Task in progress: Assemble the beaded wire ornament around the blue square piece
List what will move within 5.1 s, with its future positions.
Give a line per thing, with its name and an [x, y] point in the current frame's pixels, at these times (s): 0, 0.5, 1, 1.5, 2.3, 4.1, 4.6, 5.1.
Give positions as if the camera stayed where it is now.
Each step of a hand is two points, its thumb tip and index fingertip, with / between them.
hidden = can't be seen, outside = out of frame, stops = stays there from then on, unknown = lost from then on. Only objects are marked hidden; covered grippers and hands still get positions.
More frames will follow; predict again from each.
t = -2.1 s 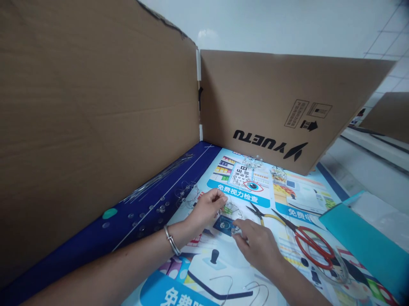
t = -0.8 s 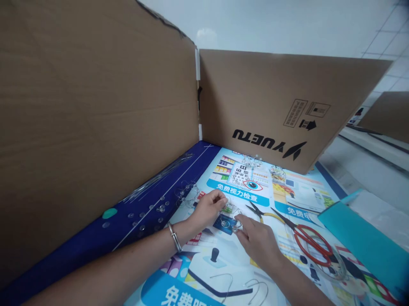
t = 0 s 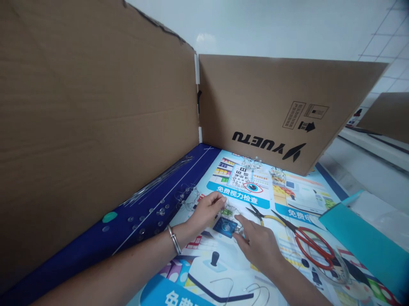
yellow-handled pliers: [261, 217] [261, 217] [261, 217] [261, 217] [261, 217] [272, 218] [284, 237] [286, 231]
right hand: [239, 234]/[237, 217] [239, 235]/[235, 226] [240, 236]/[236, 232] [238, 241]/[234, 228] [245, 236]/[243, 239] [284, 227]/[276, 221] [285, 238]/[291, 252] [284, 231]/[290, 237]

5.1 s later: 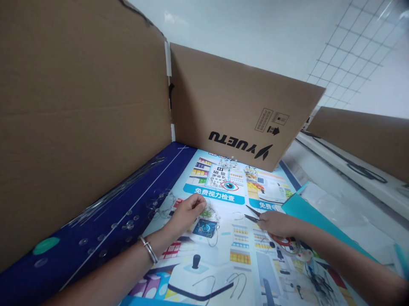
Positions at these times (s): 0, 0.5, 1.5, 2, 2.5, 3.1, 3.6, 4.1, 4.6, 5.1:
clear-beaded wire ornament: [211, 223] [212, 222] [215, 220] [216, 222] [217, 225] [215, 226] [212, 226] [213, 229] [215, 229] [217, 229]
yellow-handled pliers: [259, 222] [255, 222] [238, 214] [240, 216] [236, 214] [234, 214] [228, 218] stops
left hand: [206, 203]/[205, 207] [206, 203]/[205, 207] [207, 201]/[208, 203] [207, 204]/[209, 205] [212, 207]/[214, 208] [208, 206]/[209, 212] [203, 204]/[205, 210] [206, 209]/[209, 214] [207, 208]/[208, 214] [210, 210]/[212, 215]
right hand: [257, 222]/[262, 226] [256, 226]/[258, 227] [240, 218]/[242, 219] [241, 220]/[244, 222] [237, 218]/[240, 218] [234, 217]/[235, 221] [227, 222]/[227, 225] stops

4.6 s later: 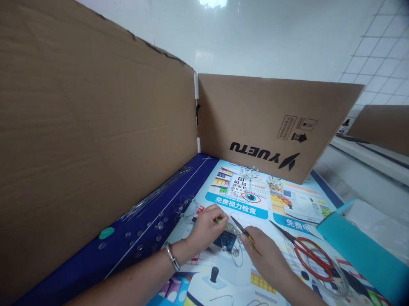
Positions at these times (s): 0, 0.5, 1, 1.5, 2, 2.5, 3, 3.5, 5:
left hand: [225, 218]/[225, 225] [228, 220]/[229, 226] [228, 226]/[233, 219] stops
right hand: [245, 235]/[247, 243] [244, 234]/[246, 242] [252, 234]/[255, 234] [251, 237]/[254, 237] stops

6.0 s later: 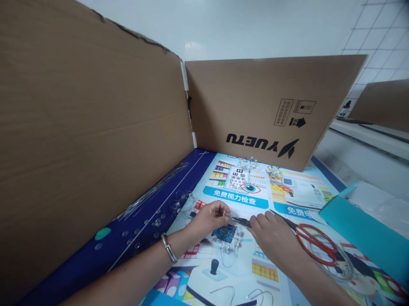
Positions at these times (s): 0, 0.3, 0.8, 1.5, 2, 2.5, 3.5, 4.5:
left hand: [231, 220]/[229, 214] [232, 220]/[230, 216] [232, 221]/[229, 220] [232, 221]/[231, 223] [231, 221]/[230, 220] stops
right hand: [252, 227]/[255, 226] [252, 227]/[255, 226] [251, 228]/[254, 227] [250, 229]/[252, 227] [254, 225]/[255, 222] [254, 227]/[254, 223] [249, 234]/[251, 232] [248, 234]/[251, 233]

